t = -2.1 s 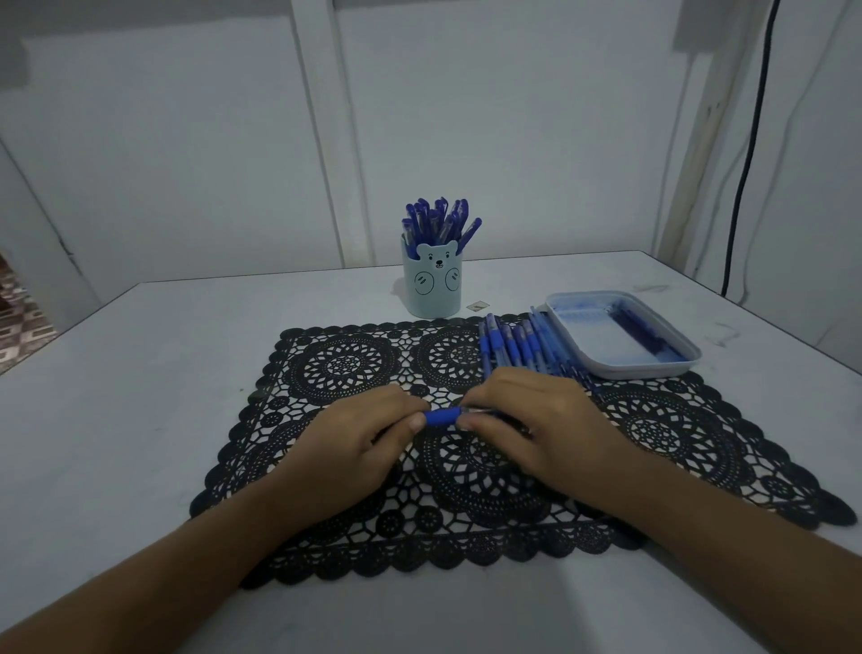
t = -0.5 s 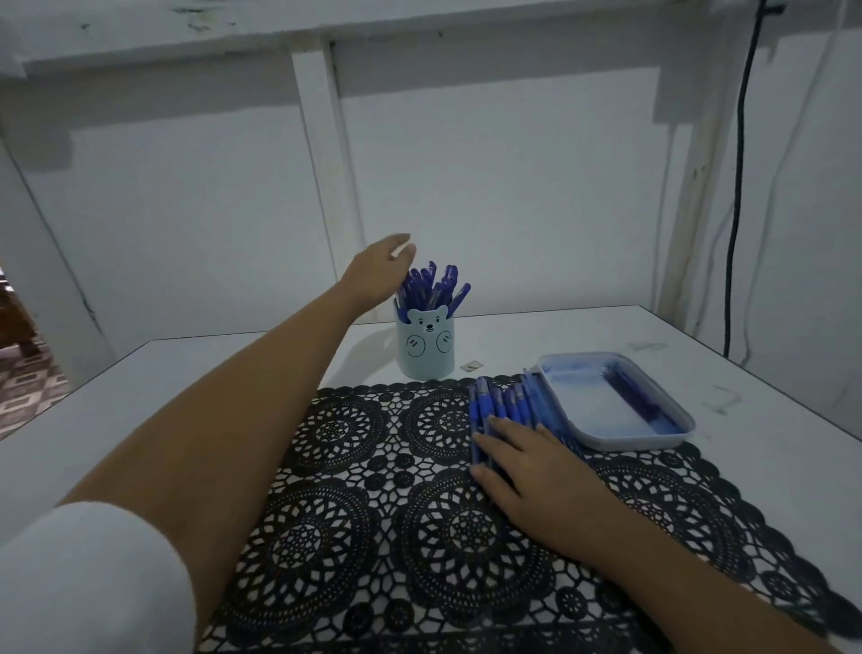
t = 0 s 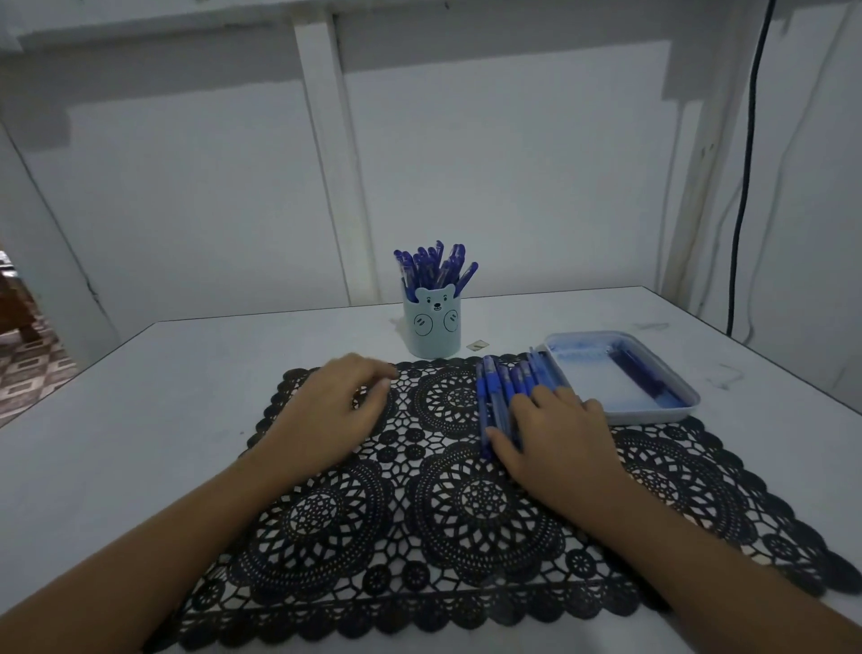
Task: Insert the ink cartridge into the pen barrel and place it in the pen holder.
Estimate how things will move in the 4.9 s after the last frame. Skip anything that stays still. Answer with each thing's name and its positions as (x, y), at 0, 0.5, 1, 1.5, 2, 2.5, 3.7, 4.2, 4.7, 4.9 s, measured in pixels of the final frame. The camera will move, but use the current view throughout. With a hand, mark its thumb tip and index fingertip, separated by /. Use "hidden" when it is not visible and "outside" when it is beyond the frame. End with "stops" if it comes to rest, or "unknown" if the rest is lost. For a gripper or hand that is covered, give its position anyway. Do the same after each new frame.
blue gel pen: (505, 383) (505, 383) (499, 402) (402, 410) (425, 439) (423, 455) (416, 455) (417, 460) (404, 443) (397, 432)
blue pen cap: hidden hidden hidden (397, 346) hidden hidden hidden hidden (521, 481) (521, 481)
silver pen tip: hidden hidden hidden hidden hidden hidden (475, 447) (467, 455) (490, 423) (481, 444)
left hand: (392, 377)/(401, 371) (399, 425)/(413, 420) (399, 412)/(413, 406) (406, 399)/(419, 401) (429, 447)/(430, 439) (432, 453)/(427, 445) (425, 456)/(439, 445) (426, 463)/(438, 450) (415, 445)/(429, 432) (407, 432)/(420, 427)
right hand: (483, 421)/(508, 410) (479, 421)/(505, 432) (505, 399)/(521, 439) (421, 452)/(434, 459) (452, 444)/(455, 425) (445, 463)/(459, 460) (452, 465)/(457, 443) (450, 455)/(460, 450) (479, 423)/(481, 417) (470, 444)/(472, 447)

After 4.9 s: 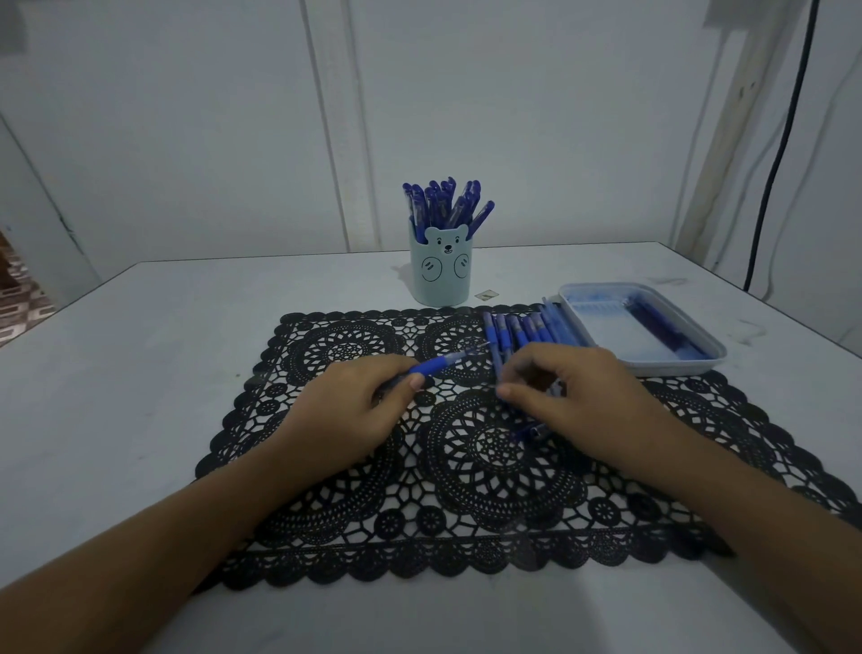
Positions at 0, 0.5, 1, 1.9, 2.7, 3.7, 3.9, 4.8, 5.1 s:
empty clear ink cartridge: (470, 352) (477, 357) (500, 348) hidden hidden hidden hidden hidden hidden
dark blue ink cartridge: hidden hidden hidden hidden (638, 325) (581, 321) (567, 330) (477, 357) (480, 359)
silver pen tip: (502, 388) hidden hidden hidden hidden hidden hidden hidden (501, 364)
left hand: (420, 375)/(431, 373) (425, 380)/(435, 368) (425, 378)/(432, 373) (417, 374)/(423, 370) (425, 378)/(425, 371) (433, 381)/(444, 380) (434, 385)/(445, 381) (427, 380)/(440, 374) (429, 381)/(441, 377)
right hand: (490, 388)/(493, 391) (485, 393)/(476, 386) (542, 331)/(537, 335) (675, 301)/(683, 309) (670, 339)/(674, 335) (507, 346)/(520, 342) (493, 359)/(499, 357) (471, 415)/(458, 386) (496, 365)/(489, 359)

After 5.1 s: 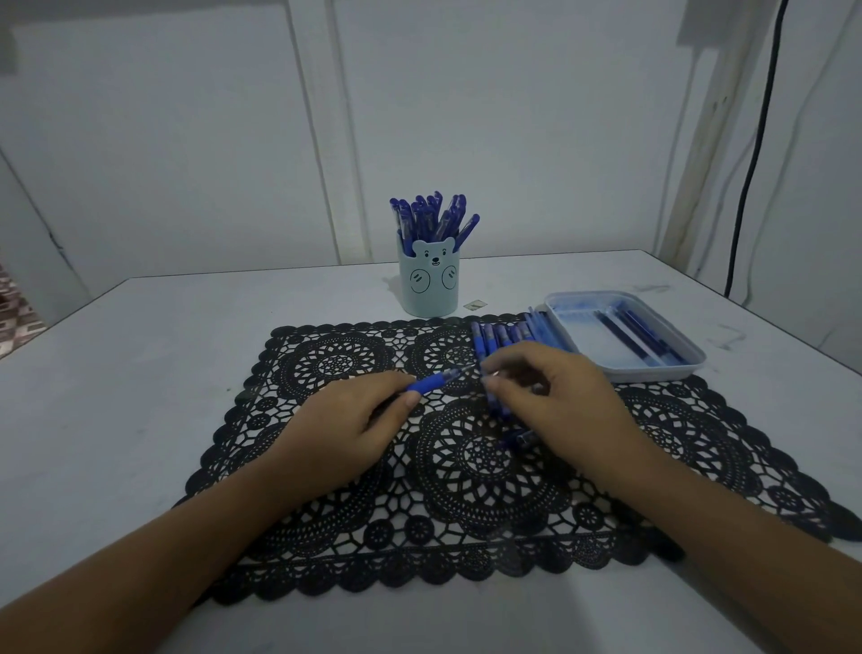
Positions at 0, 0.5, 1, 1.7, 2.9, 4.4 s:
blue gel pen: (409, 390) (415, 394) (416, 398) (411, 394) (422, 406) (418, 398)
blue pen cap: (519, 440) (519, 440) (519, 440) (519, 440) hidden (524, 388)
silver pen tip: (486, 373) (477, 375) (476, 384) (476, 377) (470, 395) (470, 388)
left hand: (415, 392)/(429, 388) (421, 397)/(430, 390) (424, 401)/(436, 394) (420, 398)/(433, 389) (429, 409)/(440, 400) (427, 402)/(435, 392)
right hand: (482, 375)/(474, 369) (477, 367)/(470, 359) (476, 374)/(469, 365) (481, 371)/(478, 366) (463, 389)/(469, 406) (510, 382)/(496, 388)

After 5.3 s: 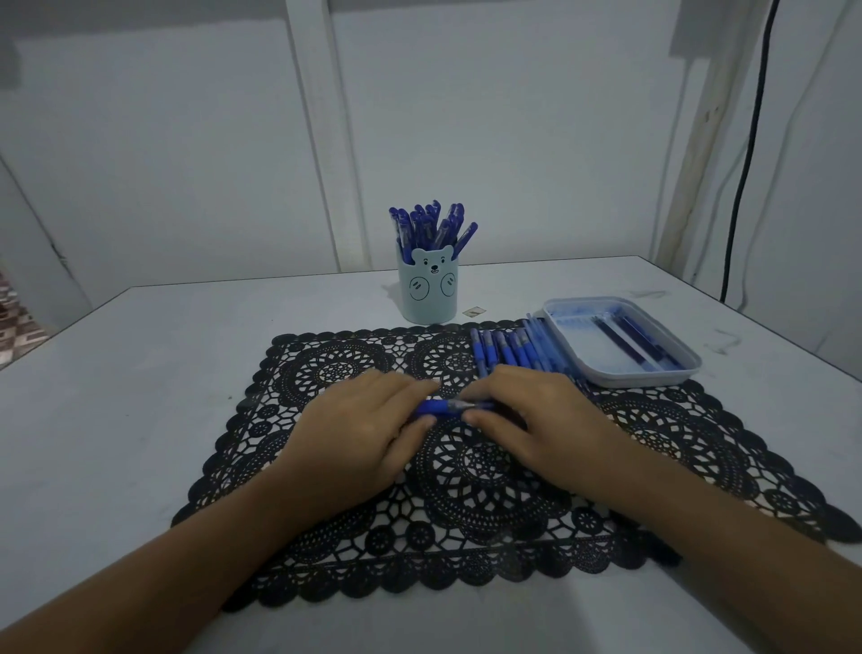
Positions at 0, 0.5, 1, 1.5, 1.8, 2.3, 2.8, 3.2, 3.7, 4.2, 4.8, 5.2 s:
blue gel pen: (427, 407) (373, 271) (416, 140) (423, 231) hidden hidden hidden hidden hidden hidden hidden hidden
blue gel pen: (492, 353) (492, 353) (492, 353) (492, 353) (492, 353) (494, 369) (459, 346) (431, 333) (430, 410) (433, 423) (418, 409) (421, 409)
blue pen cap: (474, 406) (385, 252) (411, 92) hidden hidden hidden hidden hidden hidden hidden hidden hidden
blue pen cap: hidden hidden hidden hidden hidden hidden (417, 312) (471, 287) hidden hidden hidden hidden
left hand: (432, 414)/(434, 388) (389, 277)/(382, 239) (414, 113)/(407, 64) (418, 183)/(415, 173) (411, 291)/(417, 285) (401, 398)/(412, 398) (435, 366)/(450, 384) (409, 364)/(430, 355) (425, 407)/(425, 403) (430, 406)/(430, 418) (417, 407)/(424, 411) (416, 408)/(426, 417)
right hand: (458, 413)/(445, 402) (485, 383)/(485, 343) (485, 393)/(481, 354) (482, 386)/(479, 362) (482, 390)/(508, 401) (486, 390)/(508, 390) (484, 364)/(502, 380) (477, 364)/(479, 353) (461, 421)/(458, 420) (451, 430)/(467, 434) (454, 411)/(455, 392) (469, 392)/(476, 413)

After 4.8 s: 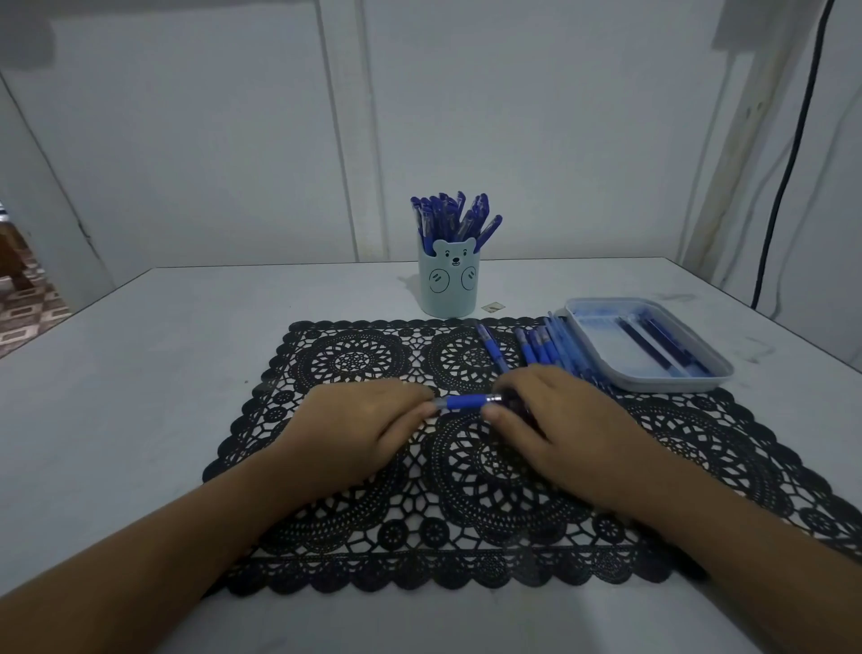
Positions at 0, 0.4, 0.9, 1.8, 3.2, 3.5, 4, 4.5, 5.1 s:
blue gel pen: (436, 403) (440, 404) (437, 399) (437, 401) (427, 386) (411, 370) (413, 375) stops
empty clear ink cartridge: hidden hidden hidden hidden (504, 369) (603, 305) (579, 345) hidden hidden
dark blue ink cartridge: hidden hidden hidden (656, 340) (656, 340) (656, 340) (656, 340) (656, 340) (644, 327)
left hand: (436, 401)/(441, 405) (435, 402)/(443, 412) (434, 404)/(448, 398) (435, 406)/(448, 399) (429, 391)/(443, 384) (412, 376)/(426, 374) (414, 378)/(427, 376) stops
right hand: (475, 407)/(474, 388) (490, 388)/(496, 410) (487, 408)/(494, 399) (487, 409)/(485, 383) (524, 361)/(518, 370) (644, 290)/(642, 299) (579, 338)/(594, 342) (659, 362)/(671, 361) (670, 346)/(674, 351)

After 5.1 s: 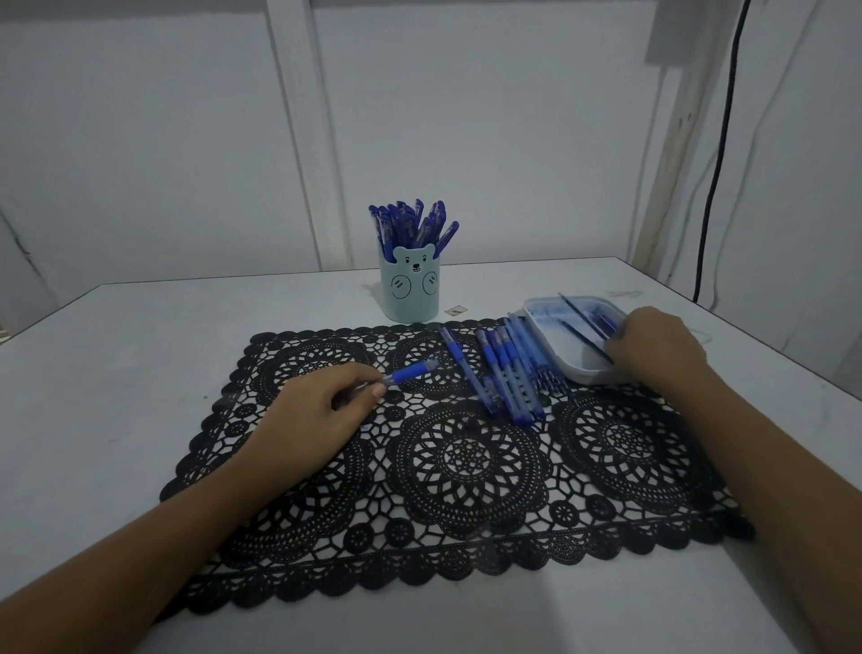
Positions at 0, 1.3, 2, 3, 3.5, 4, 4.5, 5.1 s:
blue gel pen: (376, 383) (385, 388) (384, 385) (394, 398) (400, 401) (401, 399) (402, 399) (395, 391)
blue pen cap: hidden hidden hidden hidden hidden hidden (501, 341) (494, 365)
dark blue ink cartridge: (589, 322) (529, 324) (460, 352) hidden hidden hidden hidden hidden
left hand: (382, 387)/(395, 382) (387, 392)/(407, 386) (385, 390)/(402, 385) (396, 403)/(413, 393) (400, 408)/(417, 397) (399, 404)/(415, 392) (400, 405)/(415, 396) (397, 395)/(406, 388)
right hand: (619, 340)/(623, 344) (473, 357)/(471, 346) (476, 359)/(469, 359) (457, 369)/(453, 384) (455, 373)/(461, 392) (451, 393)/(452, 390) (502, 328)/(486, 352) (482, 367)/(482, 358)

